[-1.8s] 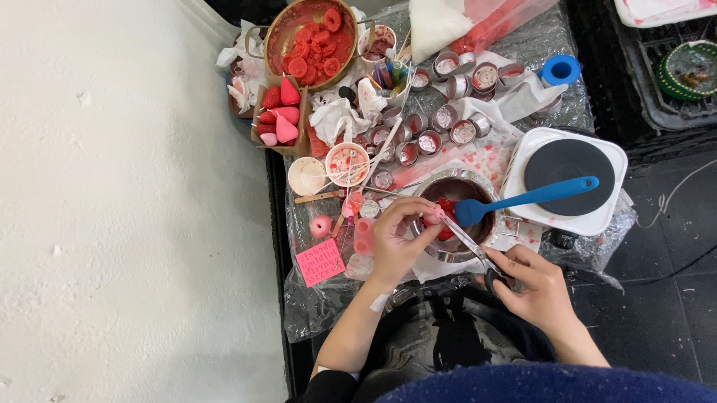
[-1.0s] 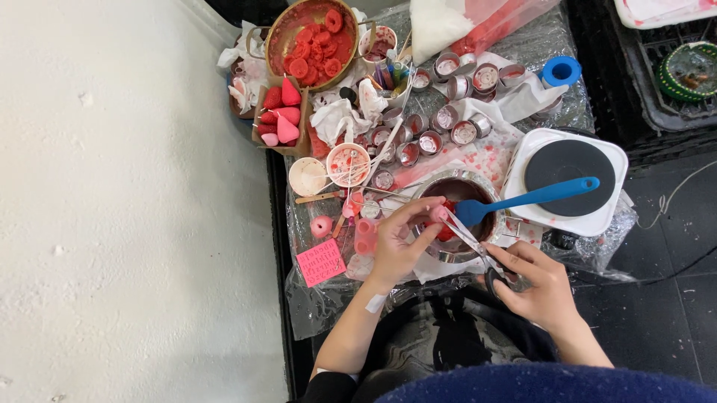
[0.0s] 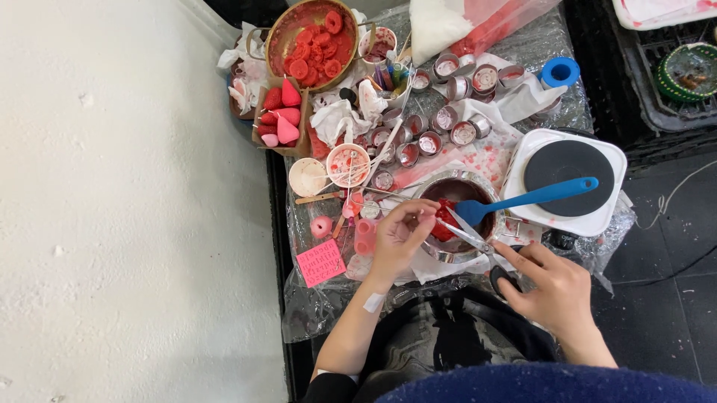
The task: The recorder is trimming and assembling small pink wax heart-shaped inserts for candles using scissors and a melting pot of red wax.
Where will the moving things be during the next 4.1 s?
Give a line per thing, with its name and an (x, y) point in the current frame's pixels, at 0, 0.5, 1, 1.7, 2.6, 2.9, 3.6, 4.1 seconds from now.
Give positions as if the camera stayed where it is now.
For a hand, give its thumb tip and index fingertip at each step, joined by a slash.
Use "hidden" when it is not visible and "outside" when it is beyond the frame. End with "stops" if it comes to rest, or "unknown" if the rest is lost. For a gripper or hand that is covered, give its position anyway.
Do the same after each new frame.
black-handled scissors: (484, 247) (491, 246) (505, 242) (483, 251) (484, 248) (483, 249) stops
left hand: (431, 223)/(433, 211) (444, 214)/(442, 204) (439, 212)/(443, 206) (427, 223)/(433, 204) (431, 226)/(436, 208) (431, 232)/(429, 213) (435, 228)/(428, 205) (432, 225)/(428, 199)
right hand: (503, 275)/(497, 243) (509, 273)/(503, 242) (521, 271)/(518, 240) (497, 283)/(493, 246) (499, 274)/(494, 244) (495, 279)/(494, 244) (486, 289)/(482, 255) (487, 289)/(482, 253)

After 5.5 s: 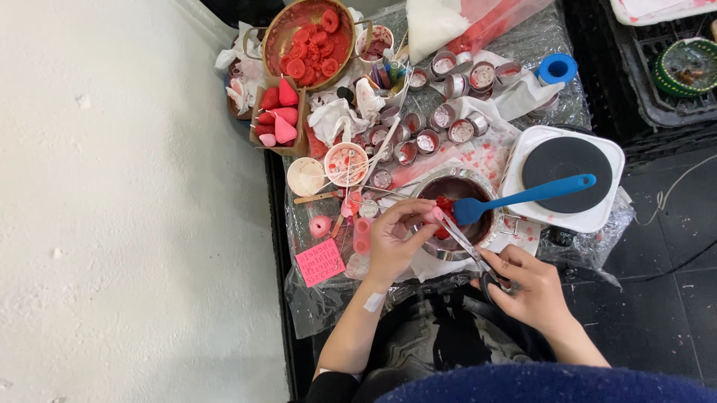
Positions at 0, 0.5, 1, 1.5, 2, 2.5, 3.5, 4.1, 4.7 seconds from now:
right hand: (487, 283)/(480, 249) (493, 280)/(487, 251) (497, 282)/(491, 247) (495, 278)/(490, 245) (499, 277)/(492, 247) (497, 280)/(491, 247) (496, 274)/(495, 241) (491, 276)/(485, 241) (495, 273)/(487, 241)

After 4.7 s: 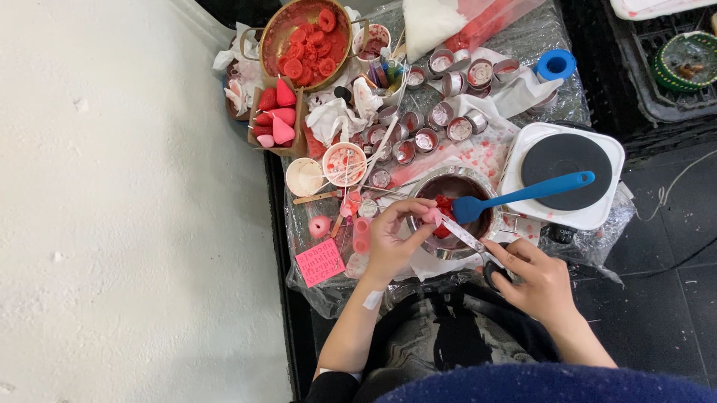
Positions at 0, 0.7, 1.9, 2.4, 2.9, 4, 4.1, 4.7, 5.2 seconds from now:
small pink wax piece: (432, 216) (430, 211) (436, 214) (419, 209) hidden (433, 213) stops
black-handled scissors: (479, 249) (483, 247) (484, 245) (488, 240) (491, 240) (484, 247) stops
left hand: (433, 226)/(426, 211) (432, 222)/(428, 202) (431, 224)/(435, 203) (421, 218)/(422, 200) (425, 218)/(435, 205) (432, 226)/(435, 202) stops
right hand: (495, 272)/(486, 240) (493, 271)/(490, 240) (499, 268)/(491, 239) (502, 264)/(497, 233) (508, 265)/(502, 234) (505, 273)/(496, 242) stops

